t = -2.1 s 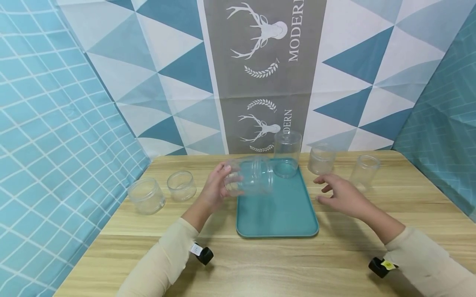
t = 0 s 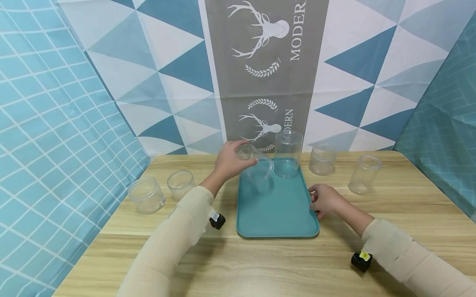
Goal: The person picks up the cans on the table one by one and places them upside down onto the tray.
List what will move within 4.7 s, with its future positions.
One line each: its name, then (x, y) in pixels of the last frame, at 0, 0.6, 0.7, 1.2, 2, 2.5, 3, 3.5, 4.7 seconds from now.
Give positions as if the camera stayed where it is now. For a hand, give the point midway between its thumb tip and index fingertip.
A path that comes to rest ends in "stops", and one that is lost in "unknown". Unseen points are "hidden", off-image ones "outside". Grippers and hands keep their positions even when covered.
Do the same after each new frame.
left hand: (250, 150) (259, 156) (259, 156) (261, 154) (265, 153) (265, 153) (265, 152) (262, 152) (242, 177)

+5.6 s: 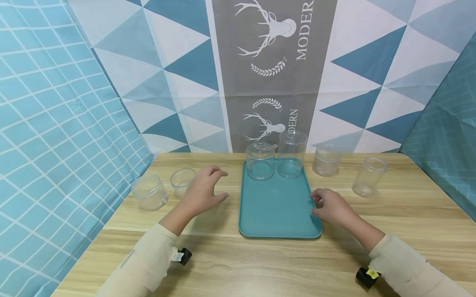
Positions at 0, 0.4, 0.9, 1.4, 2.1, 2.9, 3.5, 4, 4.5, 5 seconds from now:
left hand: (222, 185) (212, 186) (201, 186) (193, 181) (186, 180) (186, 179) (188, 180) (186, 180) (188, 181) (194, 180)
right hand: (308, 207) (301, 207) (288, 206) (272, 210) (256, 214) (243, 215) (235, 211) (228, 207) stops

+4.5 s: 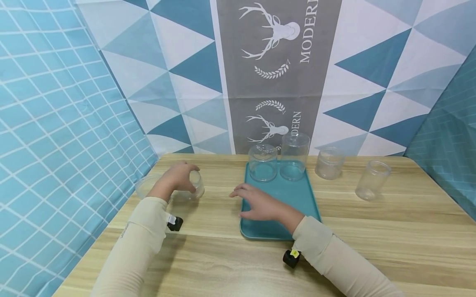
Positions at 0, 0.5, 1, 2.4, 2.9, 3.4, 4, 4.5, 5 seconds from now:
small clear plastic jar: (190, 183) (196, 182) (204, 181) (230, 182) (237, 183) (242, 185) (244, 187) (246, 187) (252, 188)
left hand: (191, 182) (197, 181) (204, 180) (228, 182) (235, 185) (239, 188) stops
right hand: (230, 207) (229, 206) (235, 194) (247, 181) (249, 177) (247, 173) (245, 176) (248, 177) (255, 178)

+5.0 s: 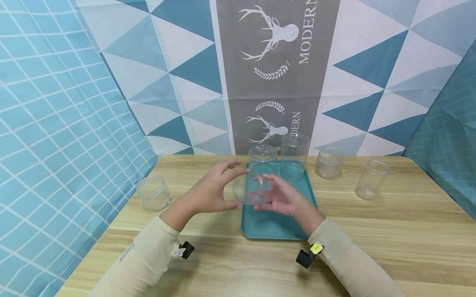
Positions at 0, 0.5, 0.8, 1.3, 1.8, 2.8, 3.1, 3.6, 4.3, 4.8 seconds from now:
small clear plastic jar: (253, 188) (269, 183) (276, 183) (287, 185) (294, 185) (299, 181) (299, 180) (297, 181) stops
left hand: (240, 190) (242, 192) (242, 195) (240, 197) (239, 201) (241, 203) stops
right hand: (255, 178) (273, 174) (280, 174) (291, 173) (297, 173) (298, 168) (295, 169) (290, 171) (285, 180) (285, 184)

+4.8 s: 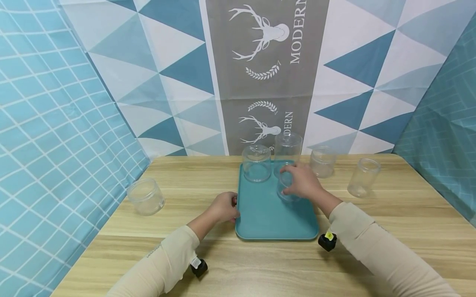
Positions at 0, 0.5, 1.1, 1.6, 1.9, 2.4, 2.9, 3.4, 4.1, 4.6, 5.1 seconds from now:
left hand: (232, 206) (232, 206) (232, 206) (232, 206) (233, 207) (233, 206) (232, 207) (229, 204) (212, 203) (198, 200) (183, 197)

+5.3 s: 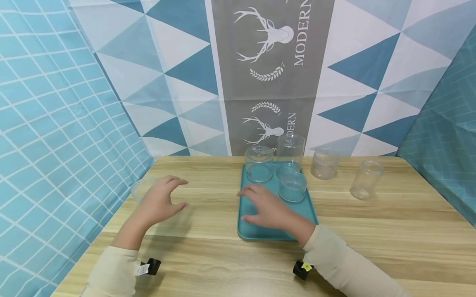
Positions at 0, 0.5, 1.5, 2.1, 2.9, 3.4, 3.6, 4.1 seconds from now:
short wide clear plastic jar: (148, 195) (148, 195) (148, 195) (149, 195) (150, 194) (154, 195) (159, 193) (169, 192)
left hand: (181, 194) (164, 189) (150, 186) (150, 185) (153, 186) (157, 189) (161, 188) (172, 185)
right hand: (235, 208) (228, 214) (216, 219) (208, 223) (200, 227) (198, 227) (198, 224) (198, 216)

